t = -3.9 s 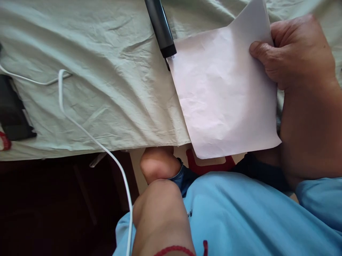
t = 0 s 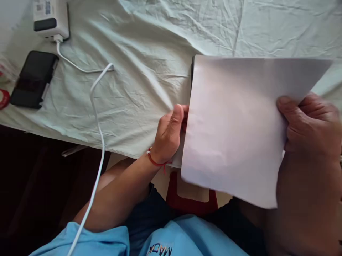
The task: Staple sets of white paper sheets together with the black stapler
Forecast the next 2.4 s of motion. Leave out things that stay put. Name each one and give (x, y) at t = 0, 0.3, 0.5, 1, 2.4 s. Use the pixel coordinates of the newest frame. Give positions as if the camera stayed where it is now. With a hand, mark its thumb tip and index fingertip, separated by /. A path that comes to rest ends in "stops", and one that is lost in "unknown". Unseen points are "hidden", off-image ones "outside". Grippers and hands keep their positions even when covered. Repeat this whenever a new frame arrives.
stack of white paper sheets: (238, 127) (221, 114) (219, 115) (230, 115) (232, 118)
right hand: (276, 100)/(275, 92) (261, 98)/(258, 94) (247, 108)/(248, 100) (260, 104)/(258, 96) (265, 103)/(267, 95)

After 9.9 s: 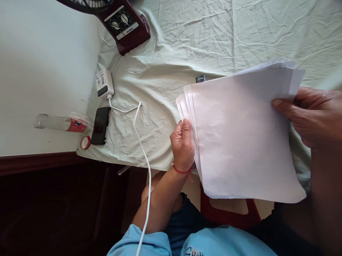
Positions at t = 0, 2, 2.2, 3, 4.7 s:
stack of white paper sheets: (243, 134) (239, 137) (230, 130) (207, 81) (236, 140)
left hand: (186, 119)/(196, 123) (199, 121)/(201, 119) (189, 119)/(192, 118) (167, 108)/(164, 101) (172, 119)/(178, 122)
right hand: (272, 104)/(267, 92) (271, 96)/(271, 95) unknown

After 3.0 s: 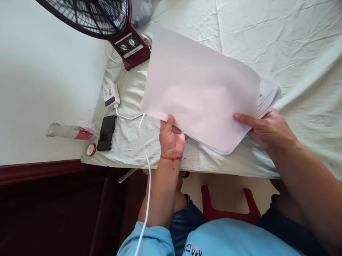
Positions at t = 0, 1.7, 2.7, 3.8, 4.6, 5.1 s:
stack of white paper sheets: (203, 91) (230, 137) (243, 162) (249, 153) (248, 153) (250, 158)
left hand: (171, 113)/(168, 108) (175, 122)/(179, 126) (208, 157)/(202, 155) (194, 122)/(194, 115) (198, 124)/(196, 122) (196, 121)/(199, 114)
right hand: (236, 113)/(238, 98) (275, 119)/(267, 111) (244, 143)/(245, 145) (258, 119)/(255, 123) (260, 111)/(257, 115) (255, 116)/(254, 106)

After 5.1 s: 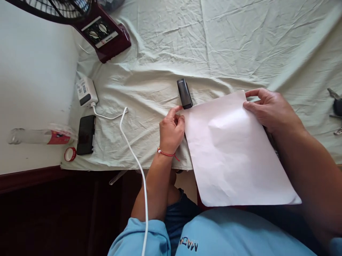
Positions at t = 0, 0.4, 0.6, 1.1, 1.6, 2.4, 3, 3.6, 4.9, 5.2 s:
stack of white paper sheets: (236, 151) (238, 150) (236, 146) (248, 152) (219, 119) (214, 114) stops
left hand: (182, 117)/(185, 110) (178, 117)/(183, 99) (181, 120)/(189, 103) (177, 111)/(168, 99) (182, 116)/(191, 121) (179, 114)/(176, 123) (173, 113)/(175, 123) (172, 113)/(174, 120) stops
right hand: (240, 109)/(239, 98) (243, 108)/(242, 95) (244, 103)/(243, 95) (243, 112)/(239, 112) (243, 91)/(240, 84) (234, 99)/(232, 91) (237, 96)/(235, 93) (243, 93)/(242, 87) unknown

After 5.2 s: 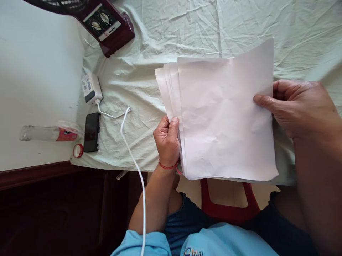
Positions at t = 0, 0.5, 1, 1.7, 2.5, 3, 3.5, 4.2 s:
left hand: (176, 117)/(180, 124) (176, 117)/(180, 126) (174, 117)/(179, 123) (176, 118)/(179, 124) (179, 118)/(181, 121) (177, 118)/(180, 122) (182, 119)/(181, 119) (183, 120)/(182, 114)

